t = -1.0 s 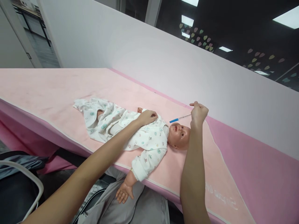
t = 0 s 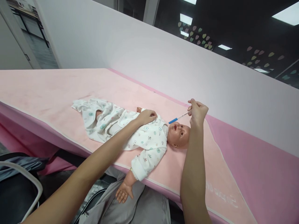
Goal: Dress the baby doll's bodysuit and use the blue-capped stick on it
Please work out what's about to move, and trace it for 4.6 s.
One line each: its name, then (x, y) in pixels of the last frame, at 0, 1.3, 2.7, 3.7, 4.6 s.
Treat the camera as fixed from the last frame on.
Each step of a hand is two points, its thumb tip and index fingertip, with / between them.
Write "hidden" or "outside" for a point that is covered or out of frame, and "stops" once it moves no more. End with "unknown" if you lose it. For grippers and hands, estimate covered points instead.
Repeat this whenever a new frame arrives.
blue-capped stick: (179, 118) (172, 113) (178, 110) (176, 112) (179, 112)
right hand: (192, 99)/(188, 102) (183, 106)/(183, 103) (188, 107)/(190, 105) stops

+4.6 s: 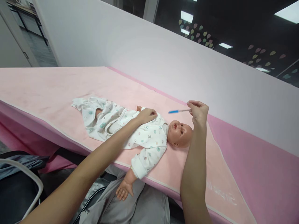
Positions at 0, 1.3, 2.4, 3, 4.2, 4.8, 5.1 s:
blue-capped stick: (179, 111) (191, 104) (180, 106) (185, 105) (176, 110) (175, 108) (178, 108)

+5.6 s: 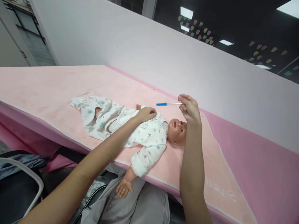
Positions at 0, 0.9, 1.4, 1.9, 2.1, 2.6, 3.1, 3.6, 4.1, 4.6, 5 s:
blue-capped stick: (169, 104) (180, 99) (179, 101) (170, 101) (170, 102) (173, 107) (175, 109) (171, 105) (178, 106) (176, 108) (183, 98)
right hand: (179, 98)/(181, 97) (185, 96)/(187, 95) (183, 98)/(184, 97) (178, 97)/(179, 97) (179, 97)/(181, 96) (184, 97)/(186, 97) (182, 100)/(183, 99) (179, 102)/(180, 100) (181, 101)/(182, 98) (184, 100)/(184, 97) (184, 100)/(185, 98)

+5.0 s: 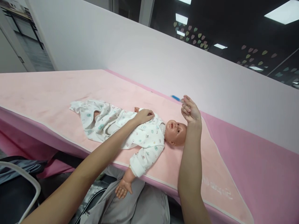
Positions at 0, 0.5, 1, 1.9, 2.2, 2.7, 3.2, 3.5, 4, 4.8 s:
blue-capped stick: (179, 100) (175, 100) (173, 108) (175, 110) (175, 114) (174, 109) (176, 112) (178, 101) (167, 152) (167, 147)
left hand: (153, 116)/(154, 117) (153, 116)/(154, 117) (153, 116)/(154, 117) (153, 116)/(154, 117) (153, 116)/(154, 117) (153, 116)/(154, 117) (153, 116)/(154, 117) (156, 117)/(157, 117) (157, 130)/(160, 128) (157, 125)/(159, 122)
right hand: (180, 101)/(181, 99) (179, 102)/(180, 100) (181, 103)/(182, 101) (179, 104)/(179, 100) (180, 105)/(180, 101) (182, 105)/(183, 102) (183, 107)/(183, 104) (191, 99)/(191, 96) (171, 165)/(165, 165) (158, 126)/(157, 122)

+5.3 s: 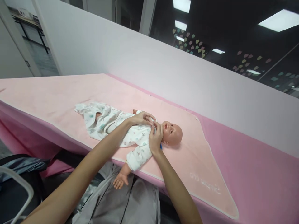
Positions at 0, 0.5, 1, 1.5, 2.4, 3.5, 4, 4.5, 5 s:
left hand: (152, 126)/(155, 121) (151, 127)/(155, 121) (152, 127)/(153, 125) (152, 127)/(152, 125) (141, 130)/(143, 129) (141, 127)/(143, 126) (132, 129)/(131, 127) (127, 130)/(127, 130) (128, 133)/(127, 130)
right hand: (154, 127)/(153, 123) (153, 128)/(150, 126) (152, 130)/(150, 126) (153, 129)/(152, 125) (153, 132)/(148, 129) (152, 133)/(147, 134) (155, 133)/(151, 131) stops

